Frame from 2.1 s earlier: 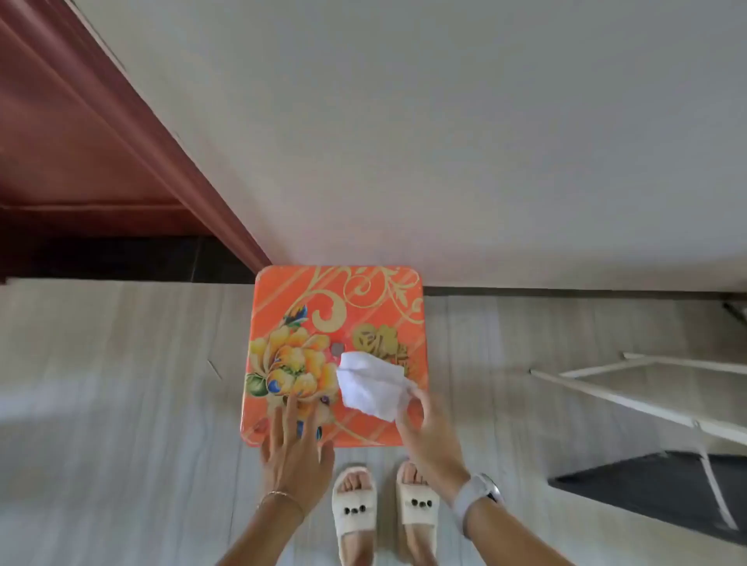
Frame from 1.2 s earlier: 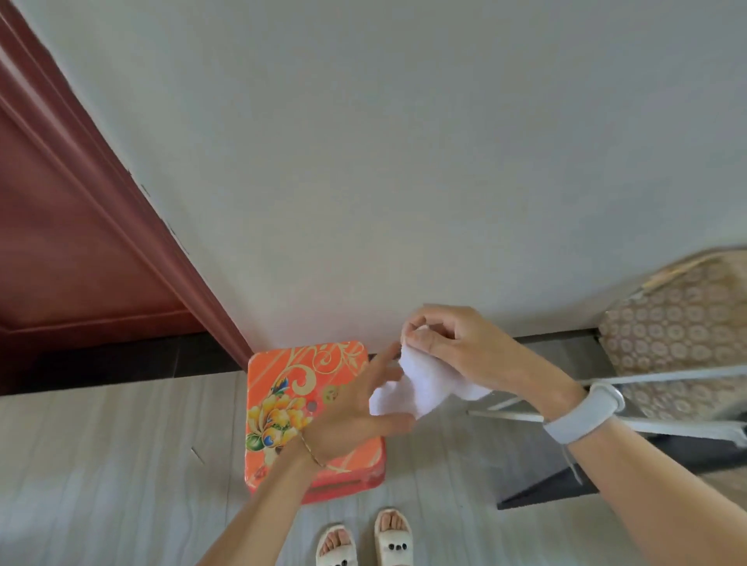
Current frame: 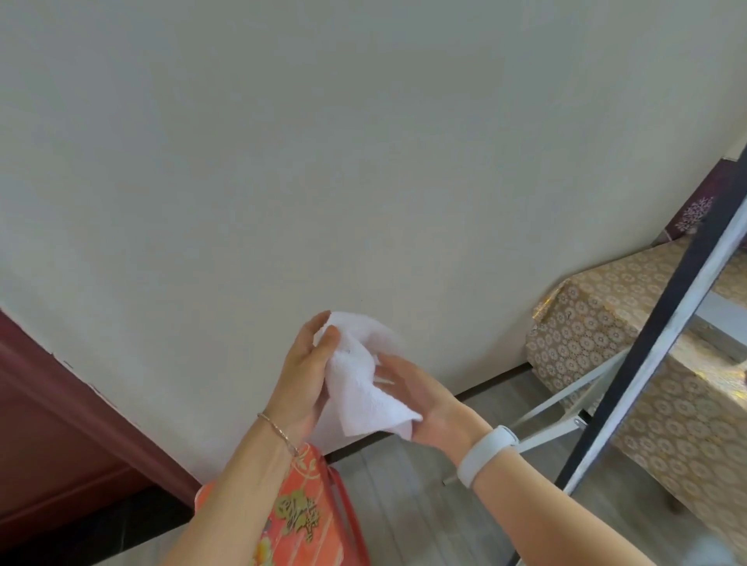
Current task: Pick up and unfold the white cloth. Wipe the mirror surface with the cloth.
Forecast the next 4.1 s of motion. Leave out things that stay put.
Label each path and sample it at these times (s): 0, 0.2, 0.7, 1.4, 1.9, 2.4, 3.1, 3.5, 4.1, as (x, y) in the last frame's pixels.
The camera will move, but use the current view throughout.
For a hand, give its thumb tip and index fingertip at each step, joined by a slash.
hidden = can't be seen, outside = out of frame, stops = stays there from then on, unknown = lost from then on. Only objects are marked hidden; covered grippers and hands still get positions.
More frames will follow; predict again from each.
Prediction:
white cloth: (362, 376) (351, 386) (351, 376) (490, 422) outside outside outside outside outside
left hand: (338, 323)/(339, 308) (328, 342)/(337, 314) (326, 342)/(331, 347) (481, 438)/(463, 373) outside outside outside outside outside
right hand: (374, 353)/(357, 374) (371, 354)/(352, 353) (382, 345)/(382, 349) (512, 387)/(510, 364) outside outside outside outside outside

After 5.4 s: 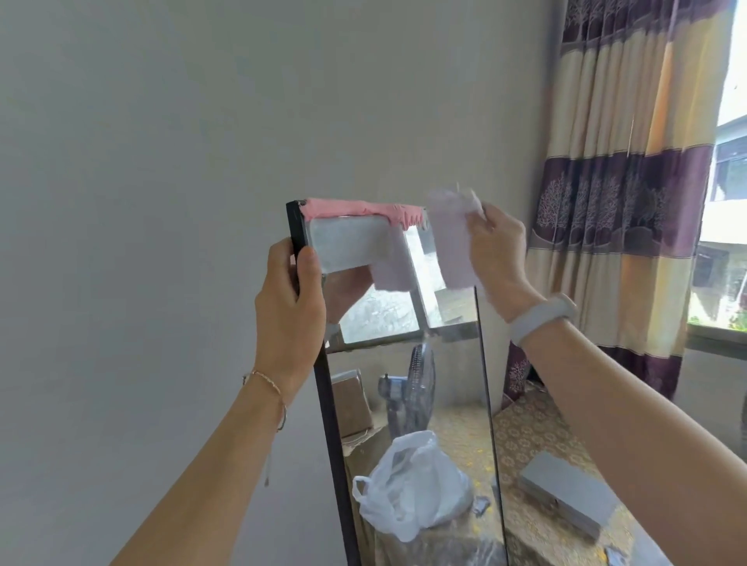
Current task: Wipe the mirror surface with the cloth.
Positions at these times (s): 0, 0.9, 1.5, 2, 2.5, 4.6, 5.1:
white cloth: (453, 233) (372, 258) (469, 322) (452, 493) (444, 252) (469, 285) (509, 369)
left hand: (308, 243)/(317, 245) (298, 302)/(345, 281) (317, 348)/(320, 302) (318, 337)/(318, 296) (393, 294)/(396, 292) (333, 336)/(322, 300) (341, 342)/(327, 305)
right hand: (472, 214)/(462, 235) (396, 240)/(378, 219) (498, 295)/(481, 275) (462, 465)/(447, 475) (466, 260)/(449, 267) (467, 288)/(458, 294) (517, 361)/(510, 367)

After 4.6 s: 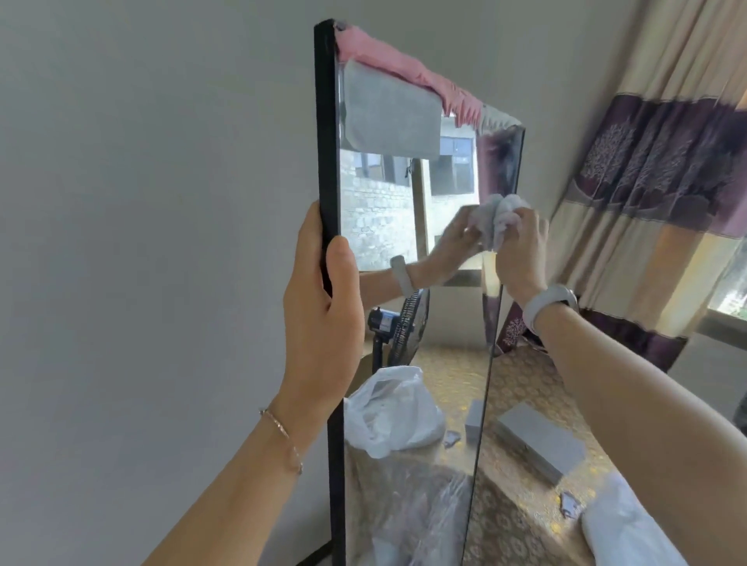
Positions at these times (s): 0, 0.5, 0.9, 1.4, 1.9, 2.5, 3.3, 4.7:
white cloth: (507, 218) (525, 320) (483, 340) (497, 281) (489, 415) (525, 458) (509, 503) (530, 284)
left hand: (342, 239)/(333, 193) (350, 249)/(338, 201) (344, 247)/(337, 198) (338, 242)/(337, 199) (354, 294)/(321, 231) (525, 494)/(521, 437) (504, 406)/(501, 413) (382, 252)/(367, 209)
right hand: (503, 222)/(490, 228) (537, 313)/(527, 318) (471, 342)/(468, 359) (508, 281)/(504, 269) (517, 402)/(497, 404) (516, 439)/(529, 447) (509, 489)/(491, 443) (539, 277)/(531, 270)

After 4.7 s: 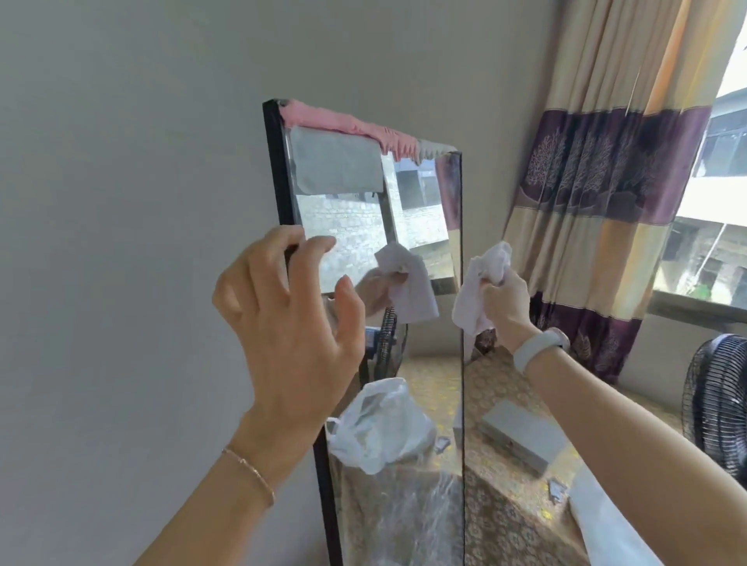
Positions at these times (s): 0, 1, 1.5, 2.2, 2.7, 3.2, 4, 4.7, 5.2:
white cloth: (480, 286) (470, 271) (340, 313) (337, 155) outside (378, 408) (405, 434) (423, 402) (454, 427)
left hand: (336, 274)/(319, 241) (287, 257)/(309, 294) (268, 258)/(290, 291) (290, 268)/(326, 277) (286, 349)/(308, 365) (311, 365)/(328, 400) (293, 373)/(302, 415) (297, 373)/(309, 406) (324, 394)/(338, 407)
right hand: (486, 279)/(479, 274) (457, 247)/(451, 255) (344, 307)/(349, 283) (347, 187)/(334, 182) outside (394, 405)/(384, 376) (414, 434)/(407, 412) (429, 412)/(427, 389) (478, 431)/(456, 411)

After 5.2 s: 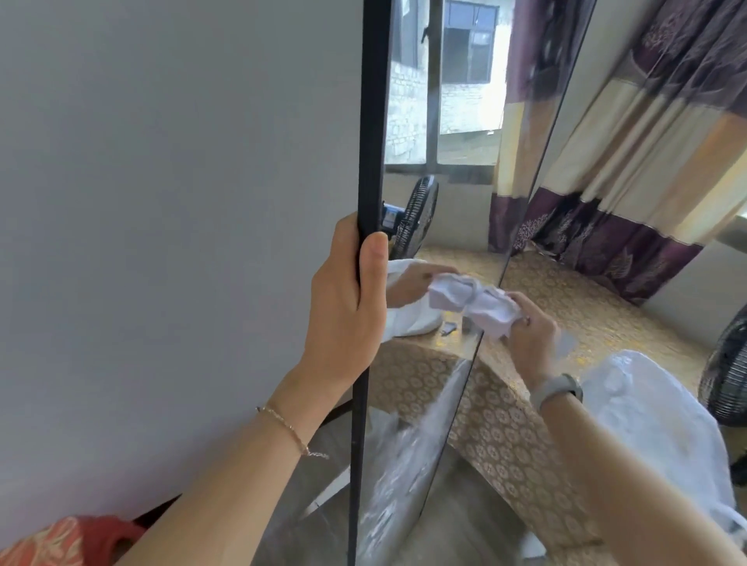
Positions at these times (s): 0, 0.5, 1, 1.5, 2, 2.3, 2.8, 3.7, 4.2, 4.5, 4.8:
white cloth: (491, 310) (451, 450) (463, 409) (479, 463) (463, 426) (507, 306) (470, 399) (498, 308) (486, 333) (481, 225) (482, 340)
left hand: (381, 225)/(400, 243) (351, 233)/(370, 240) (416, 395)/(434, 374) (483, 493)/(480, 420) (464, 424)/(455, 389) (346, 419)/(330, 440) (354, 376)/(366, 395) (358, 382)/(364, 403) (348, 377)/(350, 415) (362, 359)/(377, 364) (345, 366)/(361, 372)
right hand: (518, 318)/(497, 295) (462, 437)/(451, 425) (472, 403)/(461, 405) (482, 438)/(486, 393) (467, 407)/(465, 411) (522, 300)/(542, 281) (475, 396)/(479, 397) (514, 309)/(518, 292) (506, 332)/(500, 306) (497, 215)/(482, 203) (505, 328)/(501, 302)

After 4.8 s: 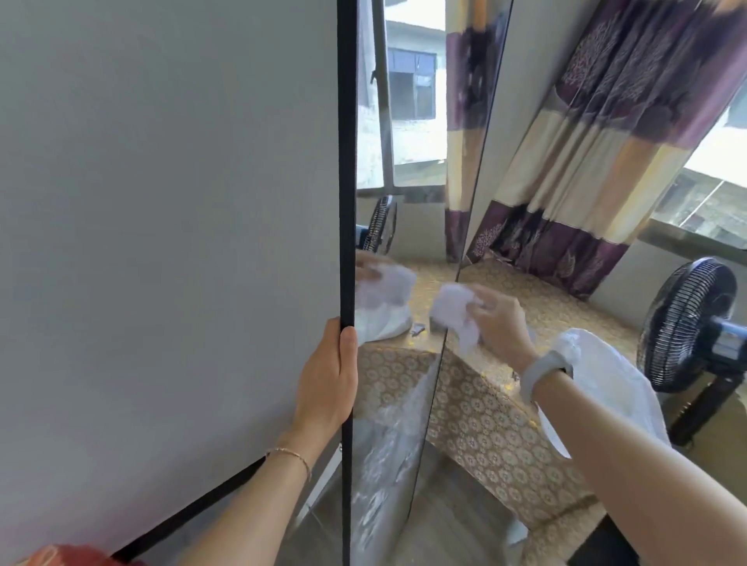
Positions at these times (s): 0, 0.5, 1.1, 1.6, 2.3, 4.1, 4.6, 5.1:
white cloth: (455, 313) (373, 425) (386, 372) (404, 473) (376, 484) (427, 433) (430, 383) (449, 332)
left hand: (350, 325)/(361, 332) (351, 399)/(370, 390) (359, 452)/(381, 435) (356, 448)/(357, 421) (350, 443)/(345, 415) (353, 441)/(346, 414) (401, 396)/(406, 389) (431, 346)/(435, 326)
right hand: (473, 299)/(468, 280) (377, 438)/(366, 421) (399, 374)/(391, 358) (411, 465)/(396, 472) (377, 489)/(373, 479) (434, 433)/(427, 419) (436, 387)/(430, 376) (459, 330)/(449, 323)

